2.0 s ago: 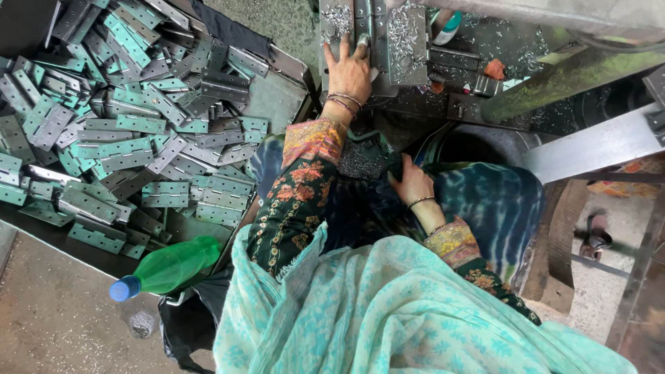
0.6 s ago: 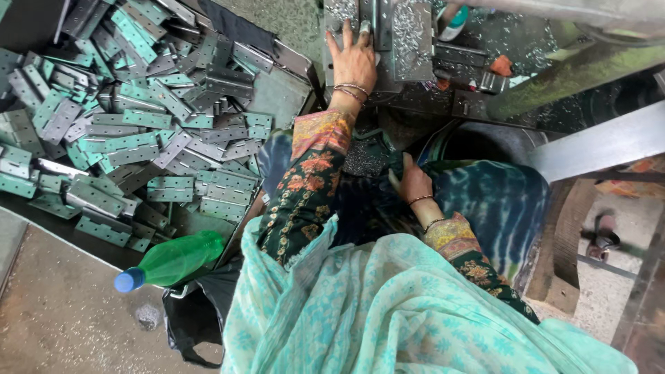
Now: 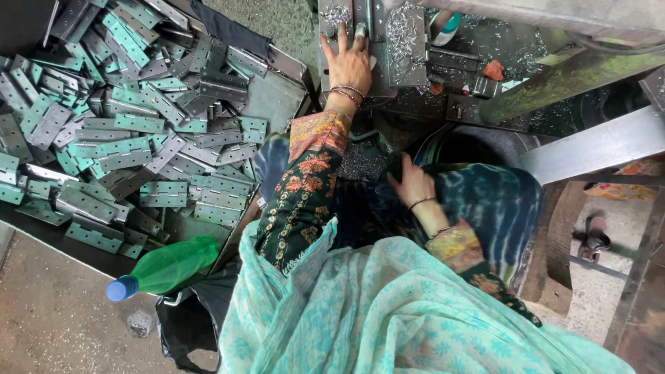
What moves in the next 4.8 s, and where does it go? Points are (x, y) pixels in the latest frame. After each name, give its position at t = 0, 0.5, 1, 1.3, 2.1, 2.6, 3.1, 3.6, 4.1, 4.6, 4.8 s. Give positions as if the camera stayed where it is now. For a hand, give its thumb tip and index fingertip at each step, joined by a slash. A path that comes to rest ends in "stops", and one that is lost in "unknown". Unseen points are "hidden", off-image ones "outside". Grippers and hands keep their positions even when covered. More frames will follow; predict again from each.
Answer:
bent metal lever with black grip: (395, 164) (398, 158) (403, 155) (402, 153) (405, 153) (401, 153) (399, 164) (397, 167) (396, 167) (397, 164) (393, 170)
steel hinge with holes: (371, 19) (372, 13) (378, 70) (381, 75) (386, 66) (374, 53) (375, 50) (374, 38) (372, 40) (372, 34) (372, 30)
left hand: (368, 57)/(363, 44) (369, 58)/(363, 44) (369, 95)/(367, 80) (371, 86)/(375, 68) (375, 86)/(366, 72) (371, 80)/(367, 79) (372, 81)/(369, 74) (371, 65)/(368, 58) (373, 70)/(367, 75) (367, 60)/(362, 62) (368, 59)/(362, 65)
right hand: (388, 175)/(404, 153) (392, 172)/(408, 154) (396, 168)/(413, 146) (393, 163)/(413, 145) (395, 102)/(393, 80) (398, 166)/(409, 137) (395, 177)/(409, 148) (391, 177)/(406, 152) (388, 176)/(403, 154) (394, 181)/(409, 155) (385, 177)/(400, 158)

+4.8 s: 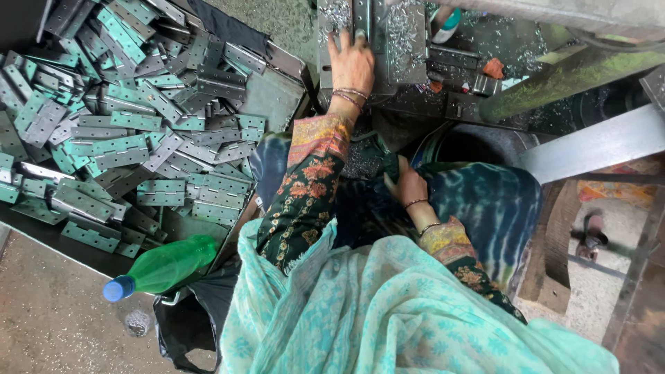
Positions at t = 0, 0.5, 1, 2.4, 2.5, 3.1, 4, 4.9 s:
bent metal lever with black grip: (392, 166) (397, 158) (394, 161) (391, 152) (391, 152) (392, 153) (391, 157) (389, 169)
steel hinge with holes: (371, 24) (368, 13) (368, 9) hidden hidden hidden hidden hidden
steel hinge with holes: hidden hidden hidden (226, 169) (226, 167) (228, 168) (357, 58) (365, 40)
left hand: (367, 54)/(361, 60) (373, 57)/(364, 49) (350, 55)/(347, 41) (233, 178)/(212, 165) (234, 179)/(212, 165) (221, 160)/(206, 139) (363, 89)/(355, 70) (357, 67)/(358, 51)

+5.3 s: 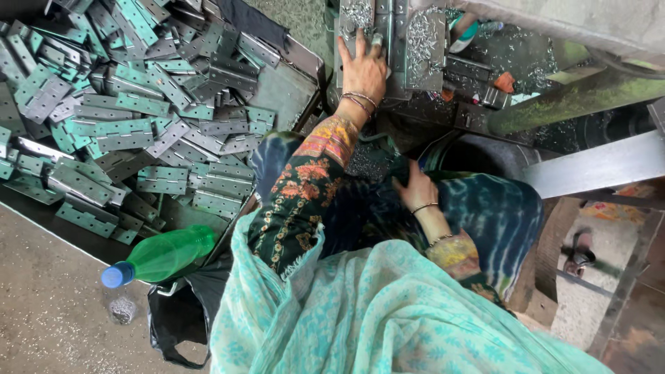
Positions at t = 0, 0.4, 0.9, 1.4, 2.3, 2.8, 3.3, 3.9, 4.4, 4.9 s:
bent metal lever with black grip: (401, 169) (397, 171) (402, 167) (402, 171) (414, 161) (416, 160) (416, 160) (410, 156) (405, 163) (401, 165)
steel hinge with holes: (390, 37) (388, 30) (388, 27) (395, 14) (398, 69) (422, 80) (391, 64) (392, 50) (391, 49) (391, 43)
left hand: (380, 69)/(379, 57) (383, 53)/(376, 47) (382, 63)/(378, 50) (388, 57)/(385, 34) (389, 97)/(385, 88) (399, 74)/(396, 67) (377, 66)/(378, 45) (382, 76)/(380, 66) (379, 77)/(378, 66) (387, 74)/(381, 63)
right hand: (393, 177)/(410, 156) (390, 175)/(407, 156) (396, 178)/(414, 157) (392, 177)/(410, 158) (403, 171)/(422, 154) (430, 110)/(442, 92) (394, 105)/(394, 75) (405, 167)/(418, 141) (398, 174)/(417, 155) (390, 176)/(406, 159)

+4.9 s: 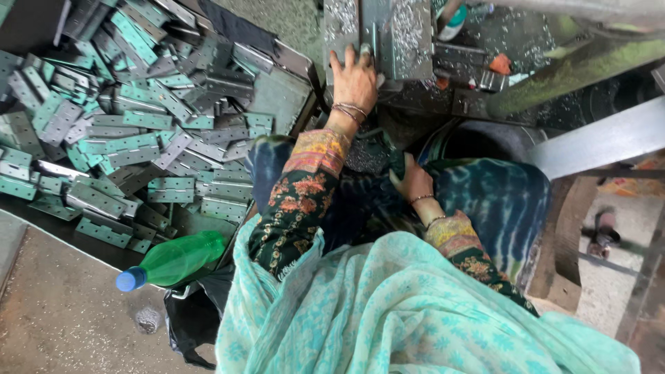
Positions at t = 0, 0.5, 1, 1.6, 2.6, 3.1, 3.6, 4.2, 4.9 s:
steel hinge with holes: (376, 46) (376, 44) (374, 35) (372, 29) (371, 21) (365, 17) hidden hidden hidden
steel hinge with holes: hidden hidden hidden hidden hidden hidden hidden (236, 166) (218, 118)
left hand: (375, 76)/(368, 65) (370, 74)/(368, 68) (369, 68)/(365, 62) (365, 64)/(361, 60) (376, 64)/(367, 58) (364, 66)/(356, 46) (215, 159)/(204, 148) (228, 173)/(229, 156) (227, 137)/(212, 114)

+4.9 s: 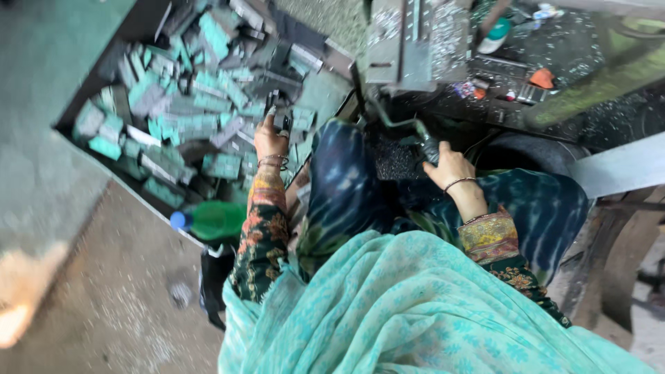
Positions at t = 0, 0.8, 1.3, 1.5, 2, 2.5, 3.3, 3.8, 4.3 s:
bent metal lever with black grip: (430, 152) (439, 154) (436, 170) (436, 168) (431, 172) (434, 167) (434, 171) (435, 164) (430, 173)
steel hinge with holes: (279, 114) (414, 76) (419, 68) (419, 56) (418, 53) (416, 46) (418, 41) (417, 36) (419, 34)
left hand: (284, 132)/(274, 111) (405, 101)/(403, 84) (413, 89)/(409, 80) (418, 90)/(409, 80) (414, 78)/(410, 69) (411, 73)/(409, 66) stops
right hand: (425, 165)/(444, 150) (433, 171)/(450, 150) (429, 181)/(448, 161) (427, 177)/(443, 158) (423, 180)/(441, 160) (429, 181)/(447, 159) (427, 180)/(445, 160) (429, 179)/(447, 160) (423, 180)/(438, 164)

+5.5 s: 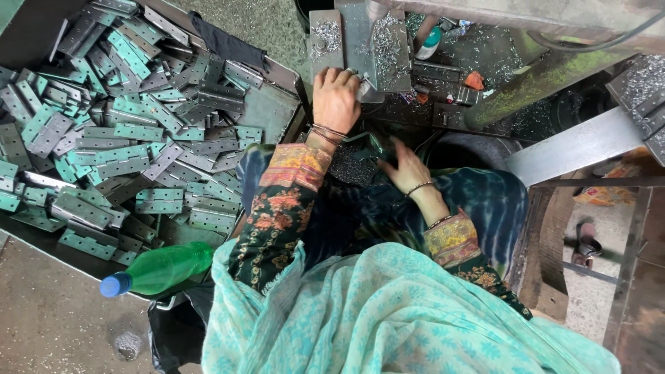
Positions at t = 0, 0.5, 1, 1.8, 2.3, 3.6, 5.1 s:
bent metal lever with black grip: (386, 153) (403, 176) (386, 158) (379, 171) (383, 172) (386, 172) (387, 159)
steel hinge with holes: (364, 83) (374, 79) (361, 87) (355, 63) (357, 53) (354, 51) hidden
left hand: (354, 93)/(355, 80) (342, 75)/(341, 50) (367, 112)/(353, 95) (357, 91)/(349, 83) (355, 78)/(351, 69) (356, 87)/(350, 84) (298, 85)/(291, 75)
right hand: (380, 162)/(395, 133) (393, 95)/(398, 84) (378, 153)/(383, 129) (373, 184)/(385, 156) (376, 183)/(389, 157) (381, 183)/(396, 158) (380, 176)/(395, 158)

